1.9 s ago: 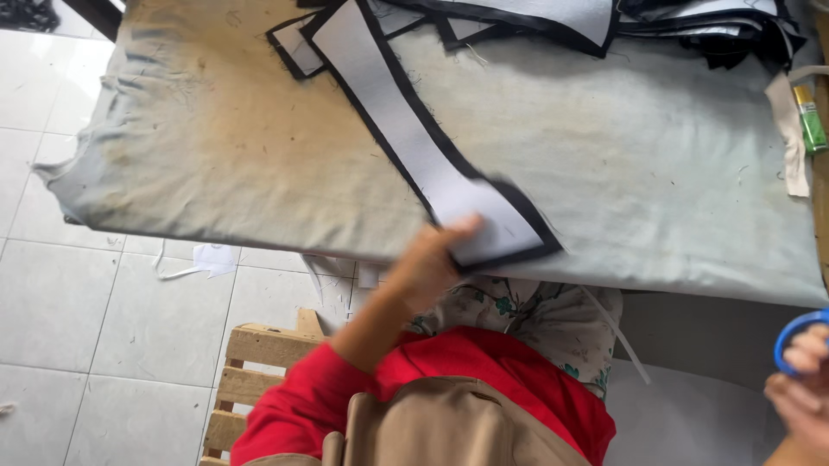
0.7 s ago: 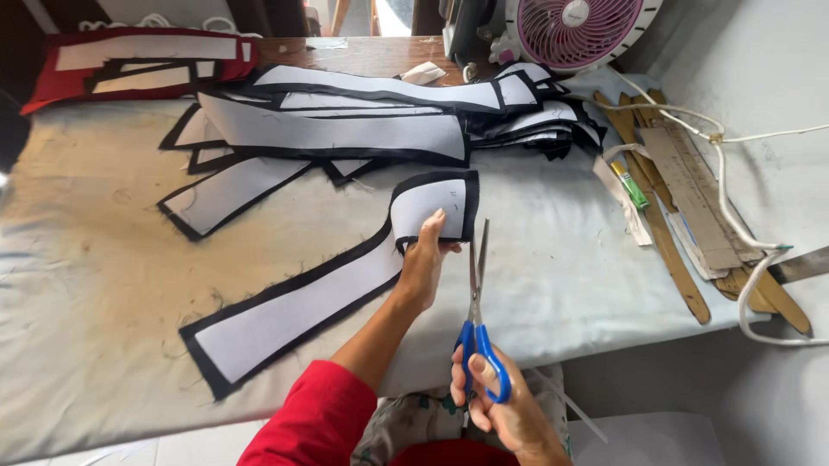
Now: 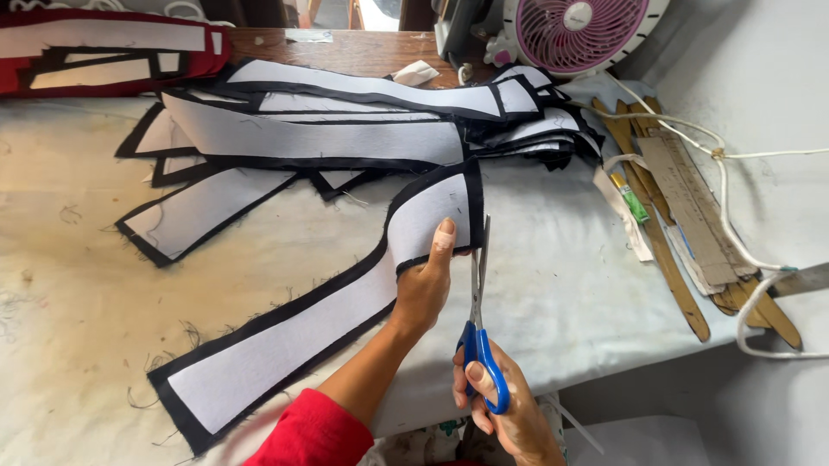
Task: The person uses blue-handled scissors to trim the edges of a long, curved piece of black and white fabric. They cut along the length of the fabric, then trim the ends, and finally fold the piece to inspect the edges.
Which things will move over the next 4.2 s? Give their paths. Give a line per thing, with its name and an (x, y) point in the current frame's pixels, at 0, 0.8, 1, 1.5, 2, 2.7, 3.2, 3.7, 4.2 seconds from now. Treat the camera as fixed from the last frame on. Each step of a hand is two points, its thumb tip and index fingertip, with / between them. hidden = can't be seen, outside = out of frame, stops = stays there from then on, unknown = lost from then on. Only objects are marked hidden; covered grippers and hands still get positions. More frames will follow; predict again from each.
blue-handled scissors: (477, 321) (478, 317) (477, 317) (473, 322) (476, 313) (478, 301) (477, 303) (490, 307) (485, 298)
left hand: (448, 227)/(455, 223) (451, 231)/(467, 226) (450, 231)/(466, 229) (445, 231)/(460, 224) (450, 237)/(458, 230) (469, 253)/(470, 255) (469, 254)/(473, 262) (474, 262)/(477, 255) (479, 263)/(480, 266)
right hand: (466, 364)/(453, 361) (469, 360)/(457, 361) (468, 362)/(458, 364) (458, 366)/(461, 376) (461, 356)/(466, 367) (463, 346)/(464, 355) (457, 347)/(468, 360) (478, 354)/(464, 356) (471, 342)/(466, 348)

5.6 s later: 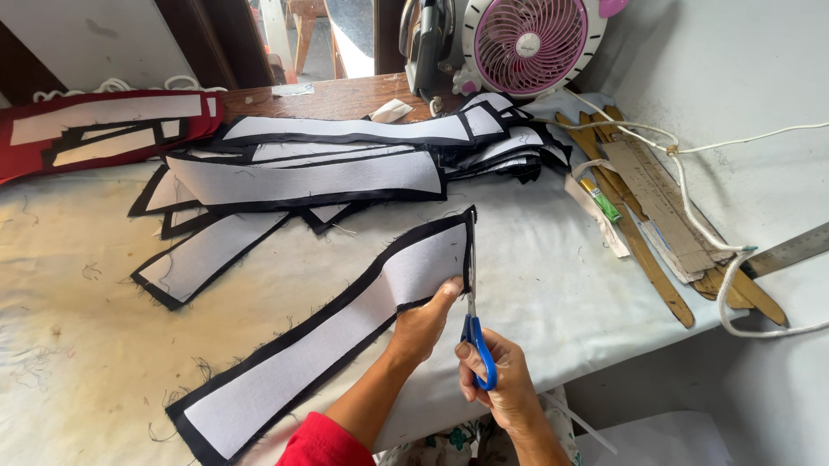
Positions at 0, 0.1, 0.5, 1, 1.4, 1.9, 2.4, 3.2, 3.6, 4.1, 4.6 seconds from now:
blue-handled scissors: (471, 307) (473, 307) (473, 307) (513, 312) (489, 256) (507, 227) (465, 306) (476, 334) stops
long black and white fabric strip: (352, 324) (352, 324) (353, 325) (335, 323) (353, 286) (385, 230) (355, 211) (364, 210) (367, 211) (363, 211) (355, 238)
left hand: (460, 278)/(453, 290) (458, 278)/(461, 274) (454, 283)/(452, 293) (422, 280)/(425, 272) (440, 287)/(398, 278) (395, 238)/(426, 223) (396, 210)/(391, 225) (413, 229)/(424, 229) (415, 232)/(426, 227) (422, 234)/(423, 223) (436, 236)/(433, 228)
right hand: (456, 346)/(465, 360) (457, 347)/(464, 360) (459, 347)/(465, 361) (499, 354)/(490, 352) (449, 292)/(459, 285) (453, 242)/(465, 245) (465, 347)/(460, 354) (475, 382)/(479, 388) (473, 384)/(482, 391) (477, 382)/(474, 383) (464, 377)/(462, 375)

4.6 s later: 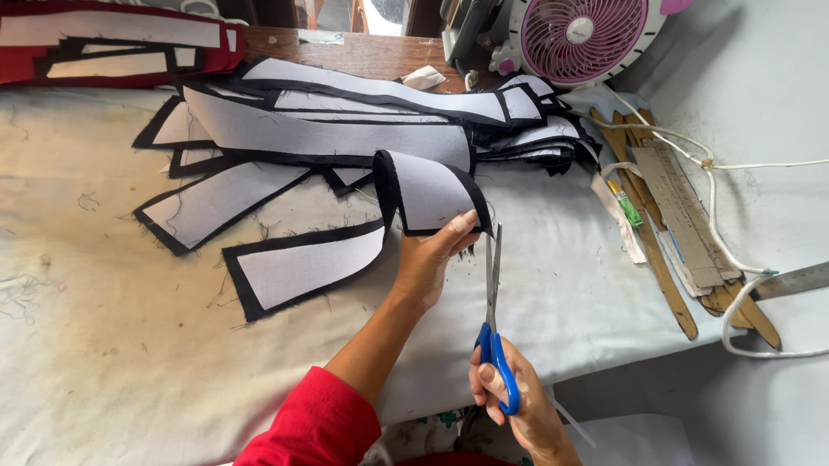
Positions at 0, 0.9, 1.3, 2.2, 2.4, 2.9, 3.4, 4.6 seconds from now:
blue-handled scissors: (491, 320) (492, 308) (492, 311) (495, 318) (500, 330) (499, 335) (496, 332) (566, 264)
long black and white fabric strip: (386, 207) (391, 208) (393, 206) (396, 207) (404, 203) (403, 202) (404, 201) (392, 189)
left hand: (473, 217)/(469, 208) (479, 226)/(476, 217) (479, 227)/(478, 217) (478, 229)/(477, 219) (463, 222)/(465, 213) (467, 221)/(467, 212) (467, 222)/(467, 212) (435, 199)/(427, 194)
right hand: (479, 364)/(473, 361) (484, 352)/(477, 354) (481, 355)/(481, 359) (479, 361)/(489, 372) (494, 378)/(494, 382) (494, 383)/(499, 390) (487, 380)/(500, 389) (576, 287)/(589, 271)

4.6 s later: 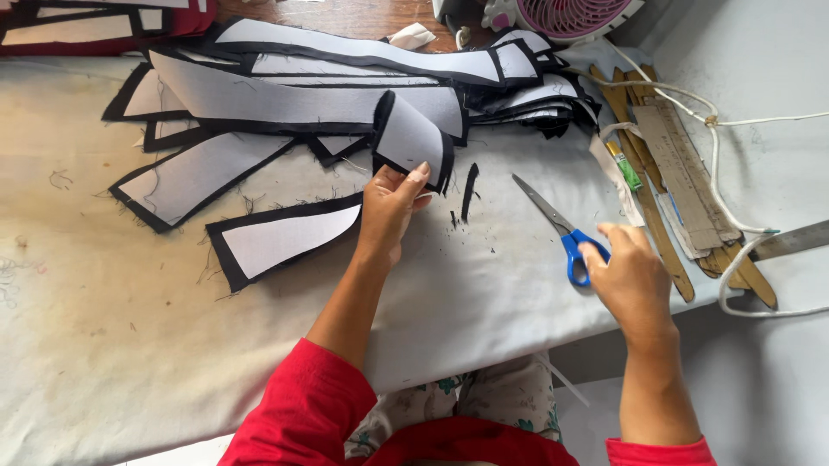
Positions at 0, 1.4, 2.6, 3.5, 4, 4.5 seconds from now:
long black and white fabric strip: (382, 155) (371, 177) (265, 417) (253, 266) (254, 253) (254, 246)
left hand: (427, 164)/(420, 160) (338, 140)/(316, 145) outside (113, 277)/(90, 256) unknown
right hand: (575, 253)/(589, 235) (351, 420)/(354, 403) (446, 395)/(435, 334) (427, 394)/(421, 345) (440, 421)/(429, 430) (584, 262)/(594, 242)

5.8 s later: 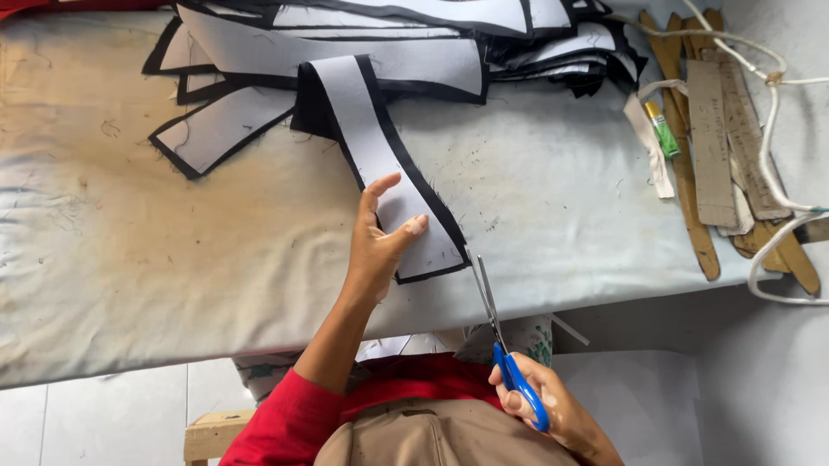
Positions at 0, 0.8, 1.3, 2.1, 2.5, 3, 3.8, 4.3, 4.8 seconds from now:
blue-handled scissors: (499, 338) (473, 334) (468, 329) (472, 330) (473, 333) (476, 336) (473, 336) (476, 333) (481, 337)
long black and white fabric strip: (359, 127) (359, 128) (359, 137) (363, 138) (363, 138) (364, 138) (381, 156) (386, 165) (403, 179)
left hand: (423, 217)/(404, 184) (412, 229)/(406, 190) (413, 242)/(410, 198) (420, 244)/(416, 197) (419, 245)/(417, 199) (422, 246)/(419, 199) (433, 266)/(415, 204) (437, 280)/(421, 216) (449, 297)/(438, 236)
right hand: (505, 396)/(492, 386) (485, 386)/(467, 381) (479, 380)/(460, 375) (478, 380)/(465, 377) (475, 380)/(472, 384) (474, 382)/(479, 388) (472, 380)/(475, 385) (472, 380)/(480, 388) (478, 382)/(474, 384)

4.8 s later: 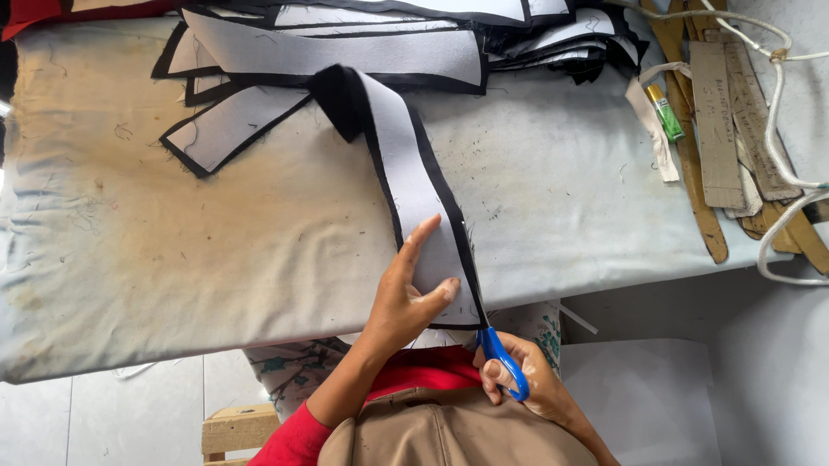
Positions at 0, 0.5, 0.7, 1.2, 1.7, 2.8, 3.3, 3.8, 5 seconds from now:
blue-handled scissors: (486, 321) (485, 320) (486, 315) (482, 240) (470, 182) (446, 216) (446, 222) stops
long black and white fabric strip: (404, 166) (405, 166) (408, 159) (394, 72) (412, 33) (385, 90) (388, 91) (387, 93) (394, 95)
left hand: (453, 281)/(440, 221) (452, 285)/(442, 223) (452, 253)/(443, 206) (421, 145)/(380, 11) (435, 113)/outside (417, 172)/(387, 108) (419, 176)/(392, 112) (418, 179)/(392, 113) (420, 180)/(407, 119)
right hand: (484, 365)/(481, 368) (481, 365)/(488, 373) (480, 360)/(487, 369) (476, 290)/(475, 294) (468, 241)/(455, 238) (444, 252)/(441, 266) (443, 259)/(442, 275) (440, 266)/(444, 281) (435, 255)/(435, 270)

